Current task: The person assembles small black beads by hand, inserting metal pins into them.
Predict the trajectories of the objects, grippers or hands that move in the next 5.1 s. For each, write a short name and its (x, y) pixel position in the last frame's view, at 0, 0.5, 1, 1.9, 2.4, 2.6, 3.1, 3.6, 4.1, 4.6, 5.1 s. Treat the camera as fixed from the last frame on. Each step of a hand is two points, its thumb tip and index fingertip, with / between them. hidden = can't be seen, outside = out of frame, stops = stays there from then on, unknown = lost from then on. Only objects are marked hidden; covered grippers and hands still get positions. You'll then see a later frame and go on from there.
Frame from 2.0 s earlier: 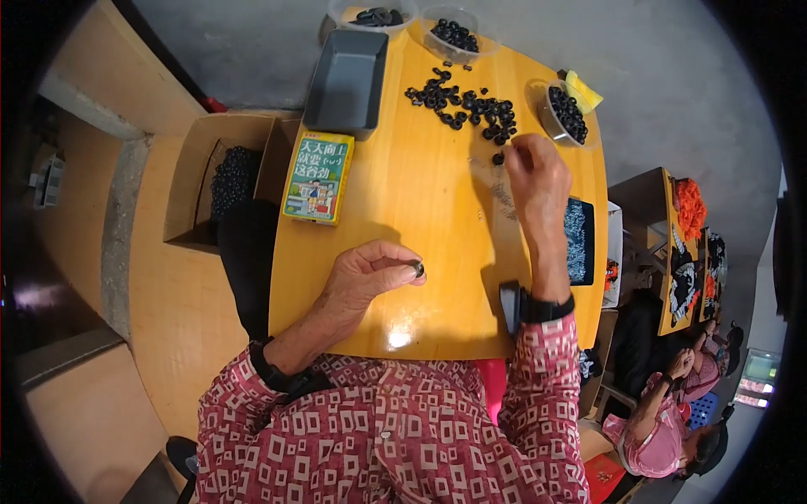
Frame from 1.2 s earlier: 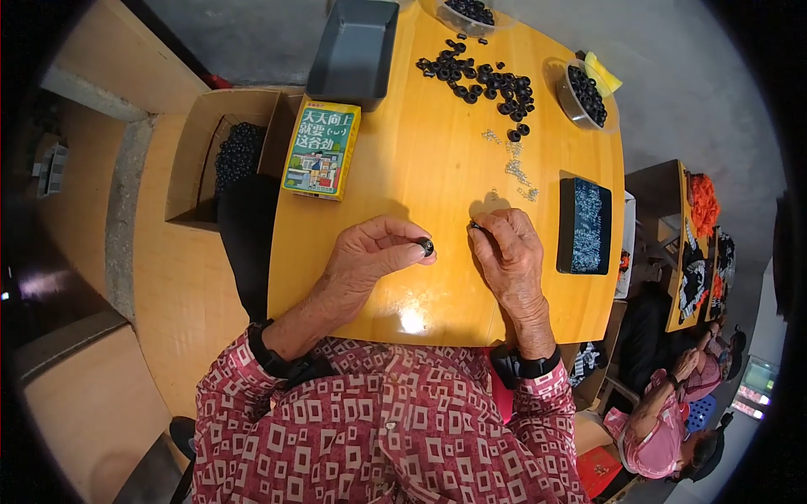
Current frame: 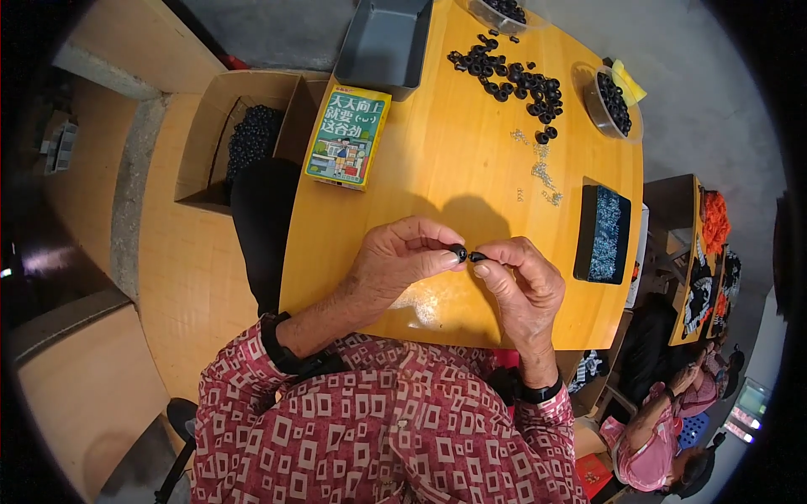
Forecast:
right hand: (478, 266)/(485, 252) (476, 271)/(488, 257) (472, 274)/(480, 258) (471, 272)/(476, 257) (461, 276)/(471, 245) (460, 275)/(471, 245) (472, 272)/(471, 249) (454, 275)/(470, 244) (447, 274)/(470, 243) (453, 262)/(475, 237) (456, 260)/(473, 241)

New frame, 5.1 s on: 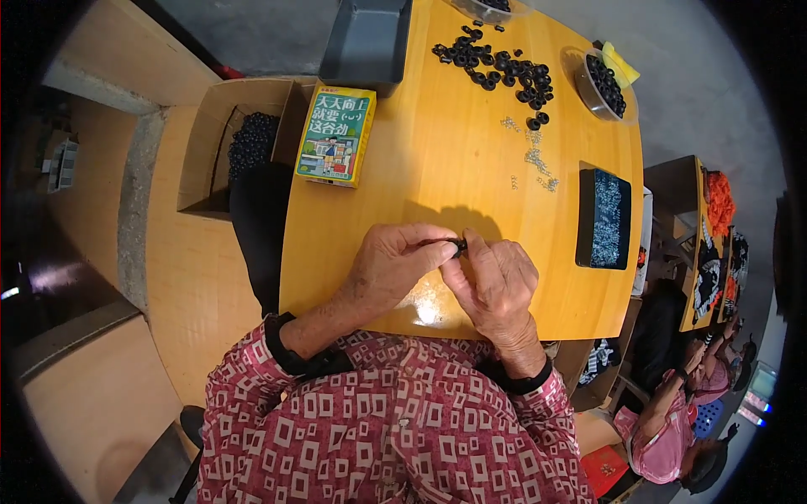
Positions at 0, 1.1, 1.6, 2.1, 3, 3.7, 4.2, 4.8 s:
round black plastic bead: (458, 247) (462, 254) (464, 246) (467, 238) (473, 240) (479, 243) stops
small black insert pin: (463, 243) (468, 249) hidden hidden hidden hidden (488, 239) (487, 242)
left hand: (447, 251)/(456, 242) (449, 255)/(457, 253) (465, 231)/(475, 212) (464, 248)/(469, 247) (468, 242)/(473, 239) (471, 246)/(472, 243) (465, 239)/(466, 239) (467, 252)/(467, 244)
right hand: (453, 253)/(468, 232) (455, 259)/(473, 252) (454, 248)/(474, 255) (460, 250)/(483, 254) (464, 247)/(480, 226) (465, 249)/(486, 231) (469, 251)/(491, 241) (471, 256)/(492, 252)

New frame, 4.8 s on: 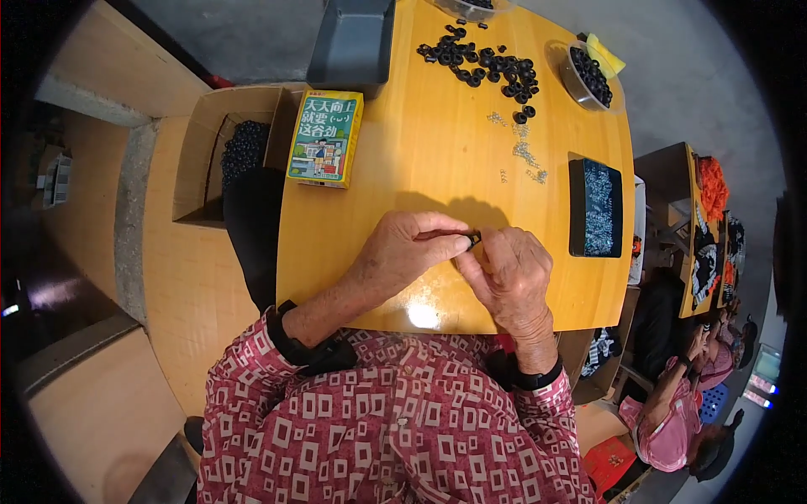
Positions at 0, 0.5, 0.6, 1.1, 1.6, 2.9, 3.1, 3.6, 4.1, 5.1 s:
round black plastic bead: (472, 239) (466, 237) (465, 239) (466, 250) (465, 250) (461, 252) (463, 252) (462, 251) (463, 249) (459, 242)
small black insert pin: (478, 236) (473, 236) (472, 237) (473, 248) (475, 248) (489, 242) (477, 247) (477, 249) (473, 252) (474, 243)
right hand: (464, 250)/(484, 245) (472, 248)/(474, 226) (472, 249)/(476, 227) (474, 261)/(481, 246) (474, 258)/(485, 253) (490, 252)/(487, 237) (482, 256)/(479, 241) stops

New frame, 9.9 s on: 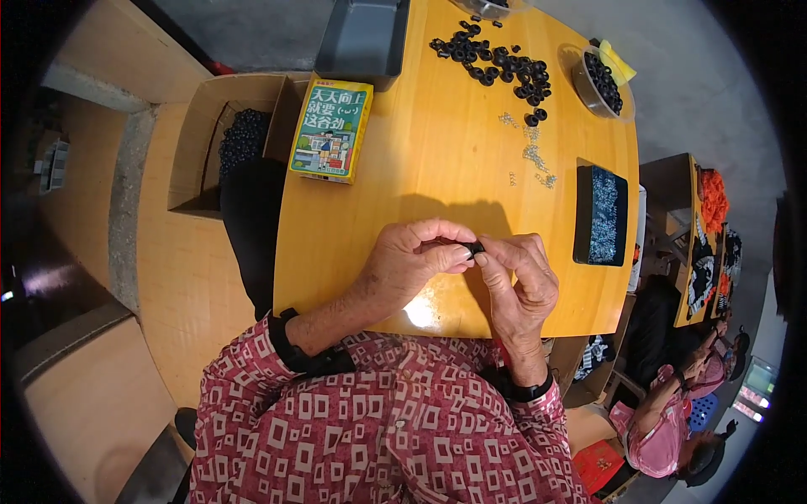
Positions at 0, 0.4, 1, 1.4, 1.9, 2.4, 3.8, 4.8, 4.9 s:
left hand: (459, 251)/(470, 239) (462, 250)/(470, 239) (464, 250)/(472, 246) (465, 246)/(470, 241) (465, 253)/(468, 243) (455, 258)/(456, 247) (459, 247)/(463, 237) (457, 222)/(465, 215) (458, 213)/(473, 207)
right hand: (480, 257)/(486, 238) (469, 260)/(484, 236) (461, 267)/(484, 231) (459, 259)/(483, 230) (464, 254)/(482, 230) (460, 264)/(479, 239) (466, 252)/(484, 231) (464, 256)/(484, 258) (457, 257)/(475, 256)

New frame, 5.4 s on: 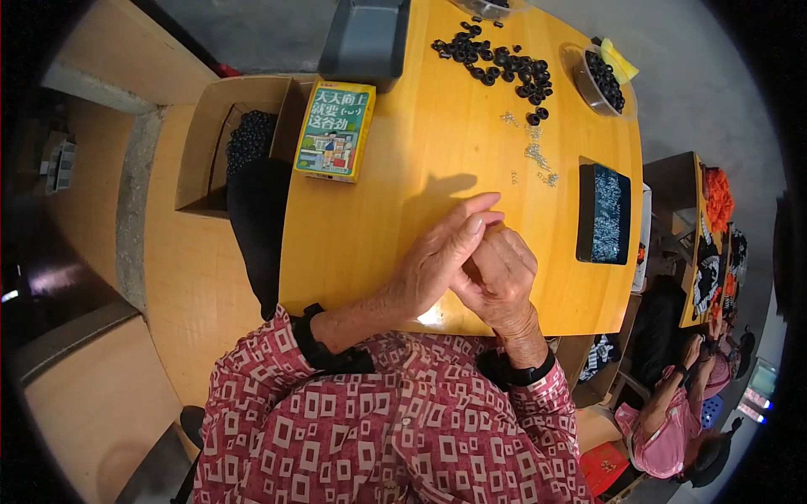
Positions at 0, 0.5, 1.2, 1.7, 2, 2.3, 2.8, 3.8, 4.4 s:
left hand: (474, 216)/(493, 208) (473, 243)/(476, 242) (467, 235)/(474, 235) (468, 219)/(472, 227) (473, 240)/(476, 236) (468, 219)/(471, 216) (485, 197)/(512, 210) (327, 194)/(330, 167) (269, 232)/(261, 216)
right hand: (450, 256)/(468, 249) (467, 244)/(487, 241) (462, 246)/(477, 214) (470, 237)/(495, 231) (470, 247)/(493, 246) (475, 241)/(497, 247) (450, 249)/(466, 240) (450, 240)/(457, 210) (454, 250)/(458, 238)

